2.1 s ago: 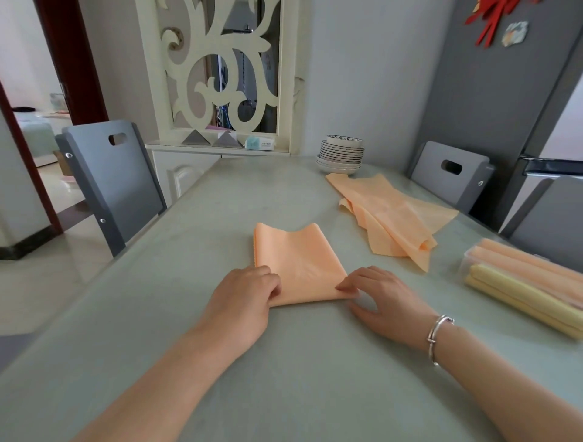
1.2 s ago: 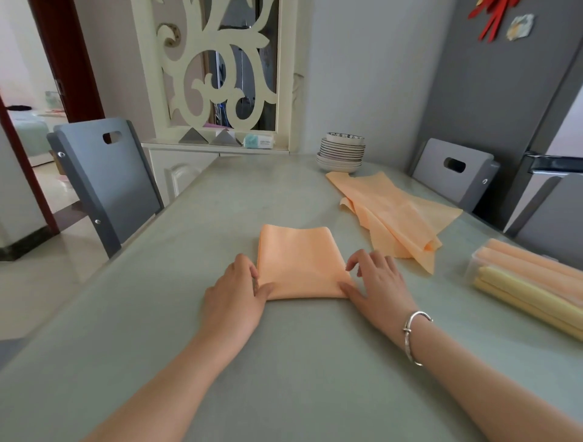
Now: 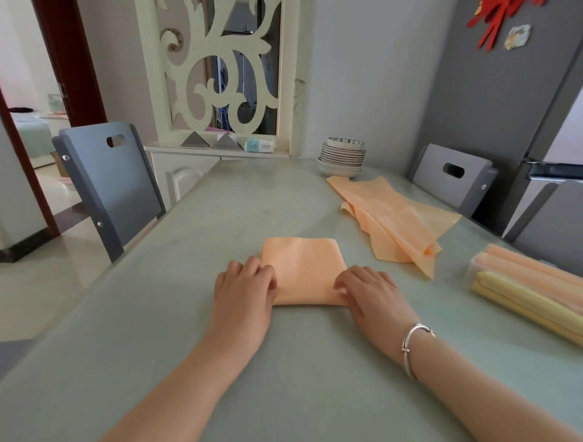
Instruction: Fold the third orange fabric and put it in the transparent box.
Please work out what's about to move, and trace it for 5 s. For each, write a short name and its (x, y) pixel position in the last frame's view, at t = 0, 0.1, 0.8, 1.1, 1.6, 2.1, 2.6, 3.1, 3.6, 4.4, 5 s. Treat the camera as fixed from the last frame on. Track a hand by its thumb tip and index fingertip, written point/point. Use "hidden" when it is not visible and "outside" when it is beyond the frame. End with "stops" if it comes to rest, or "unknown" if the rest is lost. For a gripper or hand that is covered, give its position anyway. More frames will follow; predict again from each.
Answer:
orange fabric: (303, 272) (305, 271) (305, 282) (306, 280) (305, 284) (306, 288) (308, 291) (307, 297) (304, 298) (500, 270) (489, 280)
left hand: (275, 292)/(272, 288) (274, 296)/(272, 295) (270, 282)/(256, 287) (275, 290)/(274, 282) (274, 287)/(269, 290) (272, 290)/(278, 279) (288, 292)/(281, 292) (274, 315)/(290, 308) (283, 300)/(296, 288) (500, 249)/(502, 244) (492, 248)/(494, 245)
right hand: (350, 297)/(336, 288) (357, 309)/(339, 299) (351, 289)/(351, 282) (353, 294)/(338, 289) (351, 291)/(345, 289) (346, 294)/(334, 283) (344, 293)/(334, 287) (350, 299)/(320, 278) (340, 301)/(323, 277) outside outside/(577, 288)

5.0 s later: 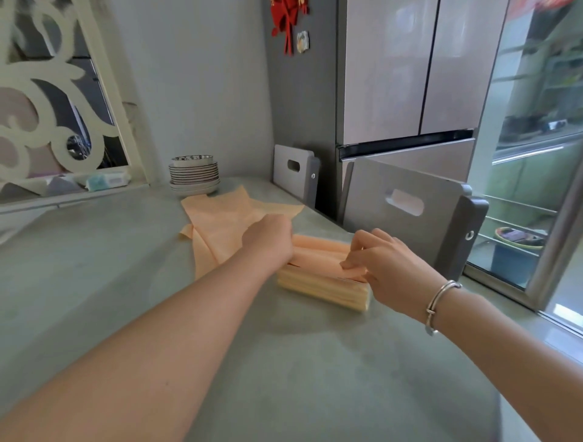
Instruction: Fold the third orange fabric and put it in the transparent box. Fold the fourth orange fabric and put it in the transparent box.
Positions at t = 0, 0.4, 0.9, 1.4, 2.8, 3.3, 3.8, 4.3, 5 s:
orange fabric: (319, 262) (317, 266) (324, 276) (347, 256) stops
orange fabric: (221, 227) (221, 227) (221, 227) (221, 227) (157, 287) (165, 313) (145, 331) (50, 358) (17, 388)
left hand: (280, 242)/(287, 237) (281, 250)/(293, 248) (287, 259)/(301, 258) (147, 290)/(171, 268) (93, 363)/(107, 325) (107, 350)/(86, 379) outside outside outside
right hand: (365, 267)/(334, 260) (367, 267)/(334, 261) (379, 271)/(342, 270) (268, 262)/(248, 243) (188, 302)/(192, 293) (204, 304)/(208, 276) outside outside (49, 337)/(41, 342)

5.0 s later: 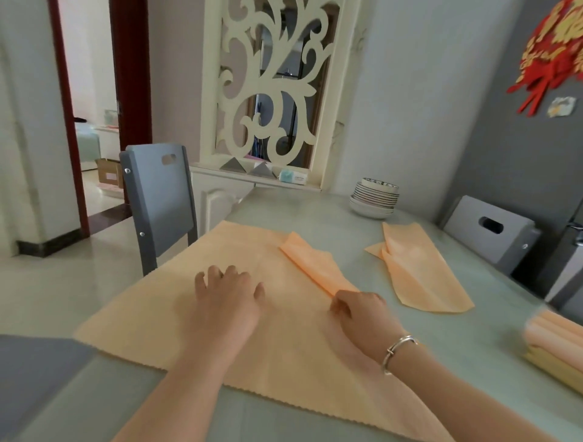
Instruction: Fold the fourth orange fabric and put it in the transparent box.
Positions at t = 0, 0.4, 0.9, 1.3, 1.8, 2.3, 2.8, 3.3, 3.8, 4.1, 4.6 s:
orange fabric: (273, 321) (270, 332) (287, 314) (296, 314) (291, 319) (309, 311) (323, 352) (306, 330) (297, 328) (300, 329) (309, 326)
left hand: (261, 277)/(247, 292) (284, 294)/(269, 272) (282, 295)/(265, 273) (285, 303)/(266, 280) (348, 368)/(330, 347) (251, 348)/(247, 355) (231, 325)/(210, 321) (216, 305)/(199, 320) (293, 322)/(283, 302) (311, 345)/(287, 306) (319, 342)/(291, 305)
right hand: (344, 303)/(330, 303) (337, 290)/(327, 288) (396, 267)/(399, 250) (357, 320)/(350, 300) outside/(368, 368) (443, 356)/(459, 371) (453, 353)/(475, 364) (406, 311)/(402, 315) (411, 312)/(408, 317) (383, 305)/(385, 286) (328, 336)/(336, 308)

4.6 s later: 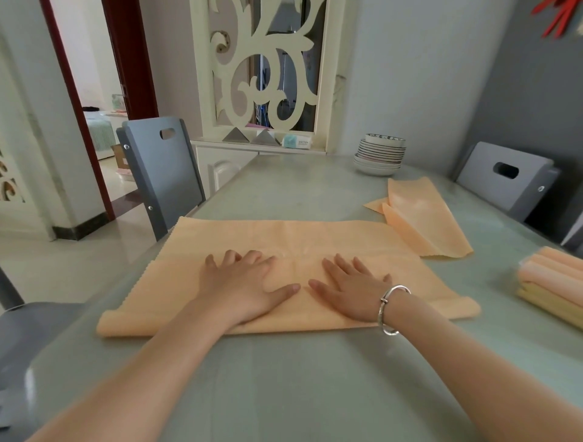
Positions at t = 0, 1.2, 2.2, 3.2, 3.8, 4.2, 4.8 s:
orange fabric: (291, 273) (278, 273) (291, 285) (291, 288) (296, 291) (292, 288) (297, 287)
left hand: (299, 286)/(278, 257) (287, 280)/(275, 245) (204, 281)/(235, 253) (283, 312)/(275, 298) (268, 315)/(268, 317) (281, 303)/(284, 306) (308, 327)/(290, 278)
right hand: (310, 282)/(323, 259) (324, 229)/(326, 216) (349, 303)/(342, 293) (362, 307)/(361, 299) (359, 324)/(357, 320) (397, 294)/(411, 294) (431, 297)/(470, 307)

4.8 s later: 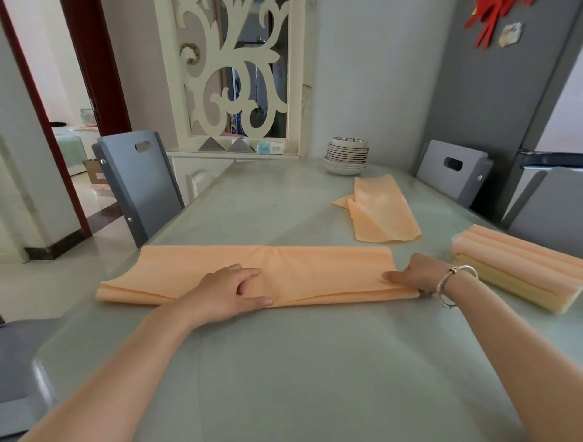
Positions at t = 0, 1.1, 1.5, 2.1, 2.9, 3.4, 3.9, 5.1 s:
orange fabric: (269, 273) (329, 260) (262, 272) (267, 271) (275, 284) (283, 250) (283, 248) (281, 242)
left hand: (278, 303)/(264, 267) (331, 265)/(327, 256) (213, 217)/(238, 254) (223, 242)/(210, 234) (228, 237)/(224, 220) (273, 264)/(272, 249) (272, 264)/(277, 250) (260, 259)/(252, 251)
right hand: (381, 272)/(411, 276) (351, 182)/(340, 184) (231, 244)/(232, 247) (299, 249)/(297, 240) (299, 252)/(308, 257) (321, 247)/(321, 234) (315, 277)/(314, 271) (322, 255)/(313, 250)

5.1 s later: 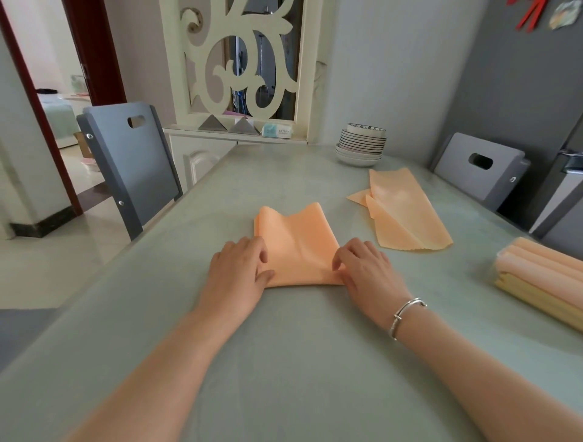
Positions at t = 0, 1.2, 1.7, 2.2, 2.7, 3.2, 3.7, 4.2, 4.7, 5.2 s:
orange fabric: (297, 249) (297, 248) (298, 246) (298, 253) (298, 251) (302, 262) (301, 263) (300, 269) (301, 271) (302, 274)
left hand: (272, 267)/(263, 259) (266, 262)/(256, 253) (266, 269)/(270, 260) (261, 264)/(245, 262) (262, 266)/(267, 264) (268, 267)/(256, 275) (270, 261)/(275, 261) (271, 268)/(261, 274) (268, 264)/(280, 262) (279, 274)/(278, 265)
right hand: (346, 266)/(335, 260) (343, 263)/(341, 253) (348, 273)/(337, 264) (342, 270)/(346, 265) (339, 279)/(330, 270) (343, 270)/(348, 272) (340, 271)/(333, 266) (341, 268)/(338, 269) (342, 279)/(328, 272) (337, 281)/(332, 272)

